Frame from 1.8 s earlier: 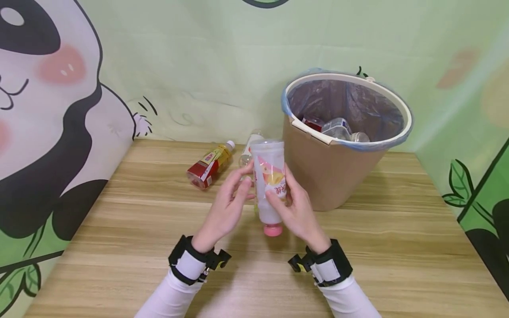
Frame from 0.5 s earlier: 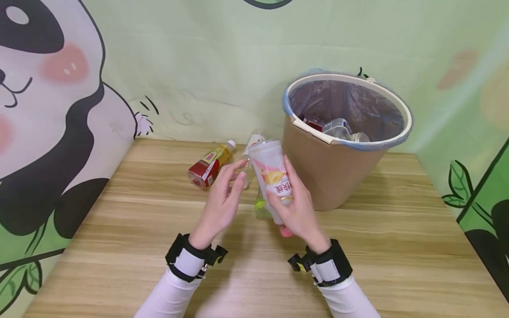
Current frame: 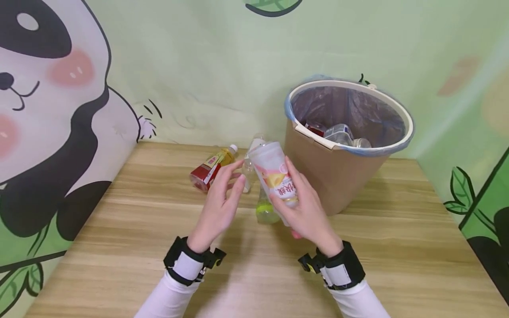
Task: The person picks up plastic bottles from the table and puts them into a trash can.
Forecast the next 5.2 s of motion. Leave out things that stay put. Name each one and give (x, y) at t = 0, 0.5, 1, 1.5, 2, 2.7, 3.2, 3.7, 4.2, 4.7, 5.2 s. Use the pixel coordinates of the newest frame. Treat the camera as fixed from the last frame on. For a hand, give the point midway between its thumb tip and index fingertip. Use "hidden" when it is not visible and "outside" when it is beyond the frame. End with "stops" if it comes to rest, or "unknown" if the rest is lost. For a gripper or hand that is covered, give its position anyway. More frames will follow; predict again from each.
white bottle with pink cap: (276, 185) (292, 163) (354, 88) (375, 99) (362, 119) (364, 116) stops
bottle with red and gold label: (212, 170) (212, 170) (212, 170) (212, 170) (212, 170) (212, 170) (212, 170) (212, 170) (212, 170) (223, 159) (225, 162)
left hand: (242, 169) (244, 161) (245, 160) (244, 161) (242, 162) (234, 163) (226, 164) (218, 168) (222, 154) (226, 152) (224, 159)
right hand: (274, 176) (289, 151) (347, 79) (376, 78) (350, 97) (337, 119) (292, 168) (273, 179) (268, 179) stops

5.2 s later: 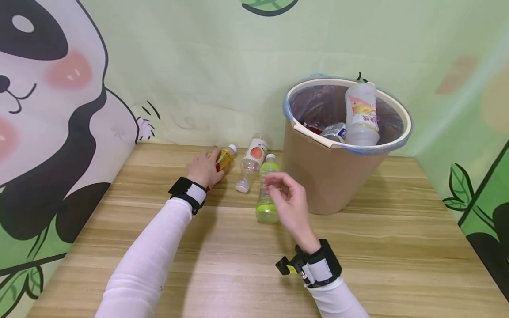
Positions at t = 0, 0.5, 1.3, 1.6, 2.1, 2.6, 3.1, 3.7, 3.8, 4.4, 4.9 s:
bottle with red and gold label: (222, 162) (221, 163) (232, 164) (238, 167) (248, 170) (258, 175) (264, 176) (263, 178) (263, 177) (263, 176) (266, 149)
left hand: (222, 160) (221, 161) (228, 158) (234, 164) (242, 166) (251, 170) (249, 168) (242, 168) (241, 168) (239, 165) (239, 160)
right hand: (263, 181) (264, 181) (266, 180) (266, 180) (268, 175) (269, 171) (270, 169) (266, 171) (266, 171) (266, 170) (268, 144)

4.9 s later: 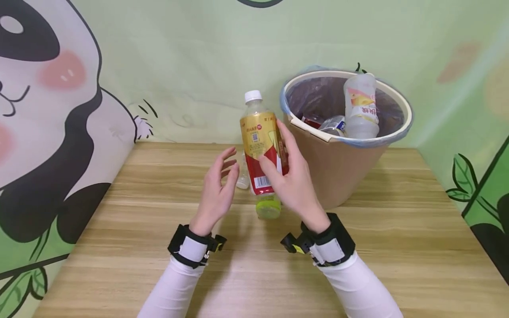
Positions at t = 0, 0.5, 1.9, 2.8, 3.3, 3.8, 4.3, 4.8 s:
bottle with red and gold label: (262, 146) (306, 75) (310, 107) stops
clear bottle with white C100 label: (243, 173) (243, 173) (243, 173) (243, 173) (243, 173) (243, 173) (253, 153) (256, 149)
left hand: (236, 157) (236, 157) (237, 159) (233, 163) (236, 166) (242, 168) (248, 149) (251, 147)
right hand: (264, 141) (310, 75) (325, 85) (282, 166) (275, 171) stops

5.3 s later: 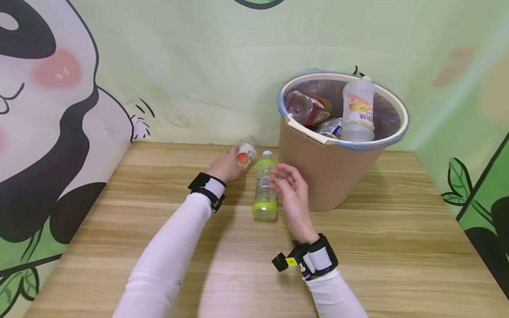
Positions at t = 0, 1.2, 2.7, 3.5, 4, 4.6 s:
clear bottle with white C100 label: (243, 158) (238, 167) (243, 175) (255, 176) (259, 176) (259, 177)
right hand: (272, 171) (271, 173) (265, 173) (263, 171) (259, 170) (258, 170)

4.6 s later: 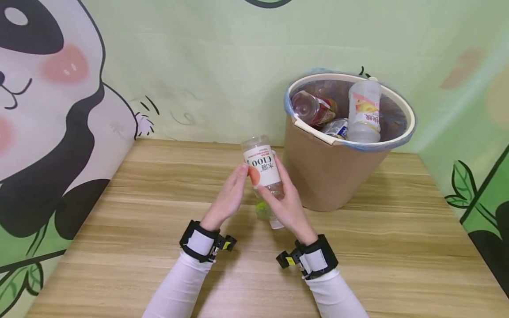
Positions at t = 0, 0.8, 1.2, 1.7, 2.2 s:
clear bottle with white C100 label: (265, 177) (267, 175) (264, 168) (263, 143) (319, 73)
left hand: (246, 159) (235, 155) (235, 152) (238, 149) (245, 149)
right hand: (263, 169) (267, 167) (266, 161) (265, 138) (321, 78)

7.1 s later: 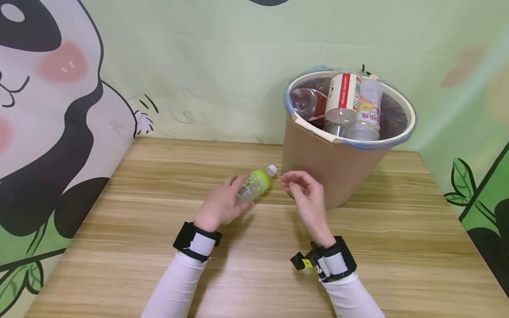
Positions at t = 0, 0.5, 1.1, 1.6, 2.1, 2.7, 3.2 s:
bottle with green label: (251, 188) (253, 190) (250, 187) (242, 170) (239, 153) (261, 159) (269, 162)
left hand: (248, 186) (248, 191) (244, 188) (238, 171) (235, 159) (253, 164) (260, 166)

